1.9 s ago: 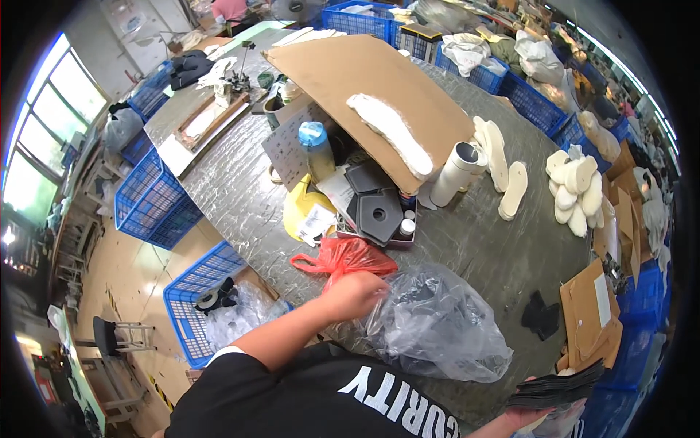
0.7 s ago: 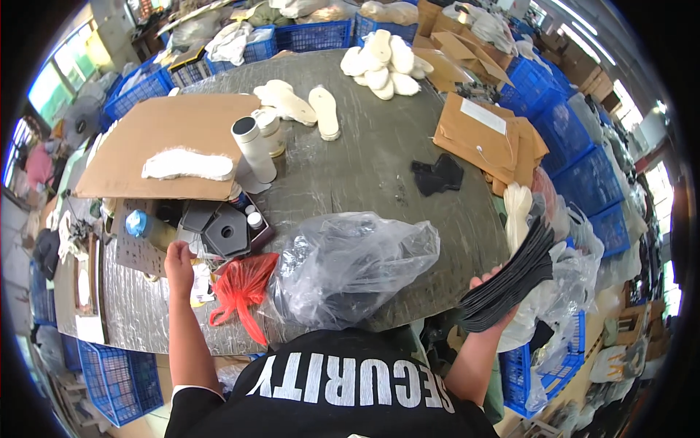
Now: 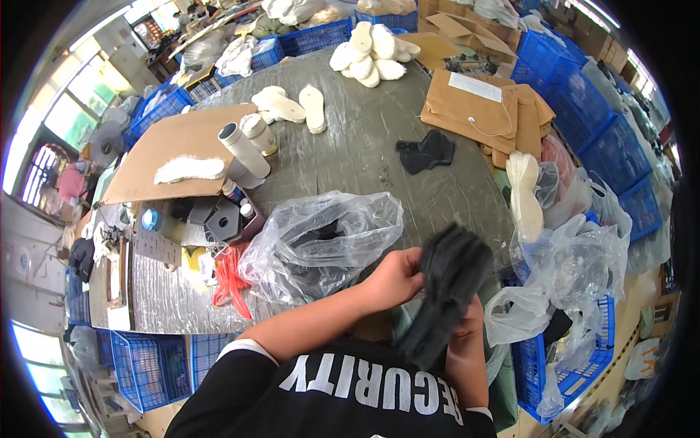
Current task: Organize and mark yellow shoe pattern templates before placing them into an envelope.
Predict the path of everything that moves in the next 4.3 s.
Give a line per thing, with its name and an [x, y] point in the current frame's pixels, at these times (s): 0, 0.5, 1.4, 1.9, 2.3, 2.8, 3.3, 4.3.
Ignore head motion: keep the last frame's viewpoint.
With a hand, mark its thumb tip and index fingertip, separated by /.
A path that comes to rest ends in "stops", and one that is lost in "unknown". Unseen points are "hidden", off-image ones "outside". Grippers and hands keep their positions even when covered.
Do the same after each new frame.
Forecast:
clear plastic bag of black pieces: [317, 246] [317, 246] [317, 246] [313, 244] [311, 257] [300, 212] [338, 273] [334, 274]
thick stack of black fabric pieces: [446, 290] [453, 309] [477, 255] [458, 233] stops
left hand: [439, 273]/[437, 272] [438, 355]/[485, 322] [273, 238]/[270, 205] [232, 205]/[231, 206] [306, 316]/[300, 293] [204, 195]/[208, 190] [245, 327]/[255, 327] [256, 350]/[263, 339]
right hand: [458, 309]/[448, 269] [445, 316]/[460, 291] [470, 253]/[472, 247] [350, 270]/[344, 256] [345, 341]/[328, 342] [363, 181]/[365, 175] [406, 341]/[404, 341] [343, 259]/[324, 240]

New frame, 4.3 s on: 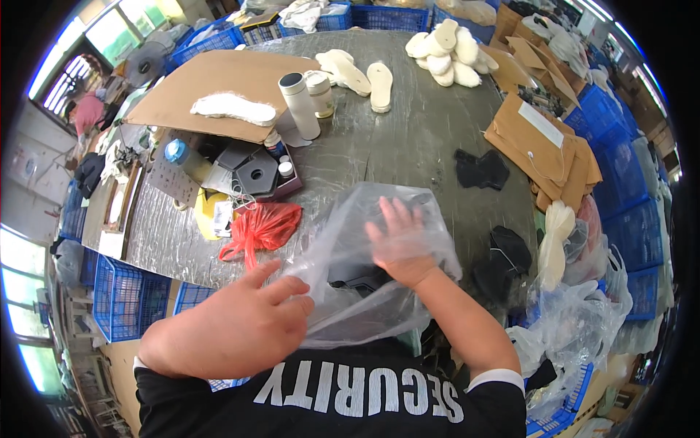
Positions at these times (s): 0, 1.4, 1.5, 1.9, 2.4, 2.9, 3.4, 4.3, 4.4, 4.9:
clear plastic bag of black pieces: [366, 265] [377, 265] [379, 264] [387, 257] [389, 257] [385, 252] [387, 255] [343, 243] [423, 211] [393, 225]
thick stack of black fabric pieces: [502, 263] [502, 263] [502, 263] [502, 263] [502, 263] [502, 263] [493, 260] [420, 262] [393, 266] [375, 221]
left hand: [281, 339]/[291, 328] [319, 325]/[355, 288] [315, 319]/[358, 278] [308, 299]/[347, 264] [319, 309]/[341, 271] [328, 333]/[327, 278] [329, 290]/[310, 205] [396, 168]/[390, 185] [398, 161]/[398, 182] [343, 143]/[352, 148]
right hand: [377, 251]/[367, 228] [382, 264]/[365, 219] [385, 246]/[376, 207] [391, 225]/[393, 198] [386, 236]/[381, 192] [392, 253]/[396, 217] [494, 261]/[498, 267] [440, 289]/[455, 237] [402, 268]/[406, 245] [380, 223]/[394, 218]

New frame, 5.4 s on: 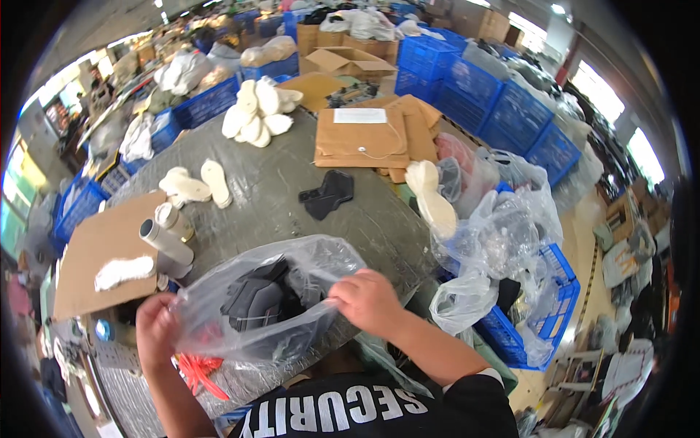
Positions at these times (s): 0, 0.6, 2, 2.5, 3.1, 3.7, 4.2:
clear plastic bag of black pieces: [268, 301] [303, 319] [544, 308] [553, 335] hidden hidden hidden
brown paper envelope: [360, 136] [360, 136] [360, 136] [360, 136] [360, 136] [366, 145] [360, 159]
left hand: [172, 310]/[181, 304] [216, 329]/[220, 316] [299, 375]/[296, 369] [305, 383]/[303, 376] [253, 372]/[252, 367] [267, 359]/[262, 353] [303, 228]/[304, 213]
right hand: [328, 314]/[329, 303] [275, 308]/[275, 301] [572, 295]/[575, 299] [546, 274]/[551, 246] unknown

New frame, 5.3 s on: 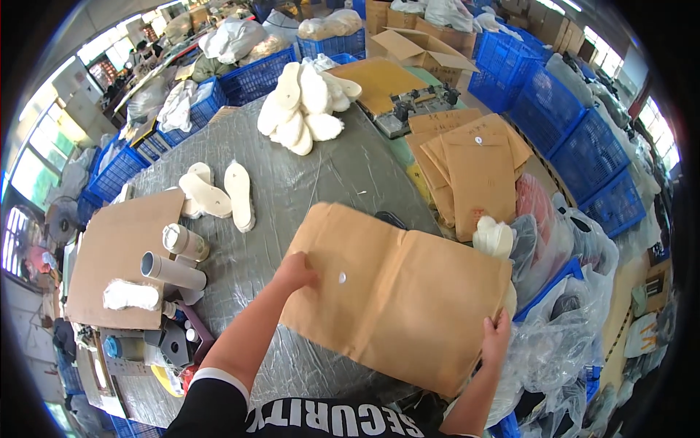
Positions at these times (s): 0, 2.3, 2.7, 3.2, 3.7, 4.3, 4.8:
brown paper envelope: [396, 296] [441, 338] [425, 338] [393, 340] [399, 328] [451, 287] [471, 281]
bundle of yellow pattern templates: hidden [419, 358] [426, 356] [444, 360] [322, 368] [356, 330] [390, 317]
left hand: [318, 278]/[307, 268] [448, 256]/[468, 237] [436, 242]/[456, 227] [449, 330]/[460, 319] [294, 361]/[290, 347] [351, 321]/[336, 308] [386, 300]/[377, 288]
right hand: [486, 322]/[498, 304] [539, 348]/[529, 333] [490, 372]/[472, 353] [447, 369]/[445, 351] [485, 337]/[475, 333] [530, 283]/[541, 269] [431, 333]/[447, 298]

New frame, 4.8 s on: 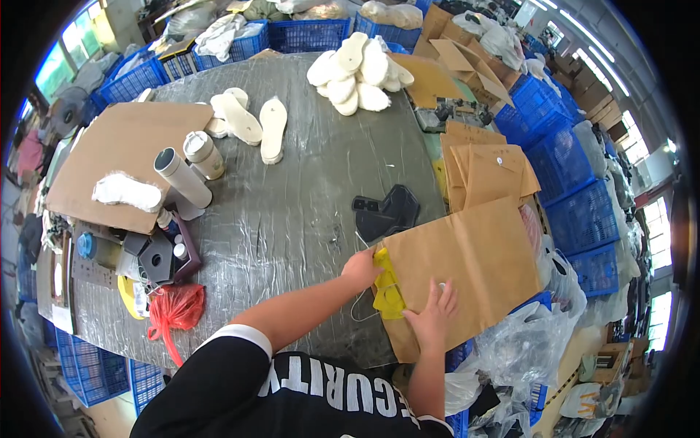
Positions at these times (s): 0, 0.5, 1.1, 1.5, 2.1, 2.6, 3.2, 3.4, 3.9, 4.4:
brown paper envelope: [462, 276] [457, 276] [447, 274] stops
bundle of yellow pattern templates: [386, 285] [332, 291] [290, 282] [282, 277] [282, 287] [300, 296] [331, 308] [342, 305] stops
single yellow pattern template: hidden hidden hidden hidden hidden hidden [273, 258] [250, 288] [272, 305] [274, 313]
small pile of black shoe pieces: [385, 212] [385, 212] [385, 212] [385, 212] [385, 212] [385, 212] [385, 212] [385, 212] [394, 216] [313, 244]
left hand: [382, 271]/[375, 258] [305, 280]/[303, 279] [273, 269]/[273, 259] [285, 276]/[274, 254] [289, 283]/[277, 280] [286, 280]/[280, 281] [234, 246]/[233, 249] [244, 247]/[245, 247] [247, 301]/[244, 294] [254, 313]/[252, 303]
right hand: [414, 313]/[438, 284] [406, 304]/[429, 287] [326, 283]/[298, 271] [351, 272]/[302, 268] [346, 283]/[299, 280] [335, 300]/[324, 293] [363, 316]/[353, 308] [395, 280]/[404, 275] [414, 221]/[428, 210] [348, 230]/[347, 225]

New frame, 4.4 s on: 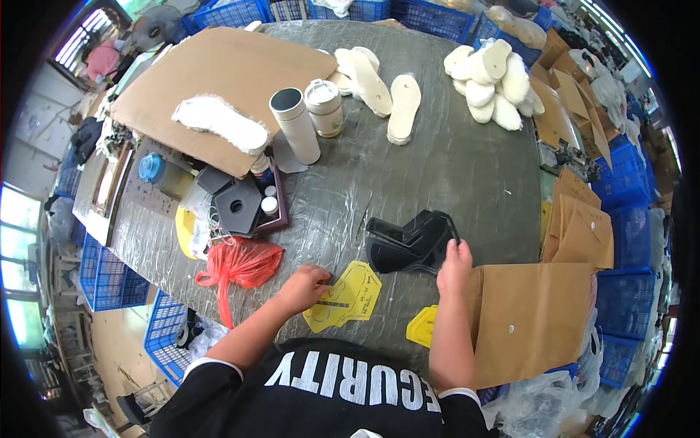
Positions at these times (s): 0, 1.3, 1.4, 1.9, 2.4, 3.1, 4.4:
single yellow pattern template: [345, 297] [354, 282] stops
small pile of black shoe pieces: [412, 243] [486, 211] stops
single black shoe piece: hidden [355, 277] [346, 280] [347, 280] [347, 278] hidden [367, 286]
left hand: [324, 290]/[325, 279] [332, 260]/[334, 251] [333, 259]/[335, 250] [332, 260]/[331, 244] [316, 291]/[308, 269] [375, 273]/[369, 263] [321, 273]/[321, 272]
right hand: [449, 240]/[448, 234] [391, 292]/[396, 279] [389, 294]/[395, 280] [388, 296]/[395, 280] [383, 303]/[398, 280] [379, 301]/[400, 274] [394, 289]/[385, 286]

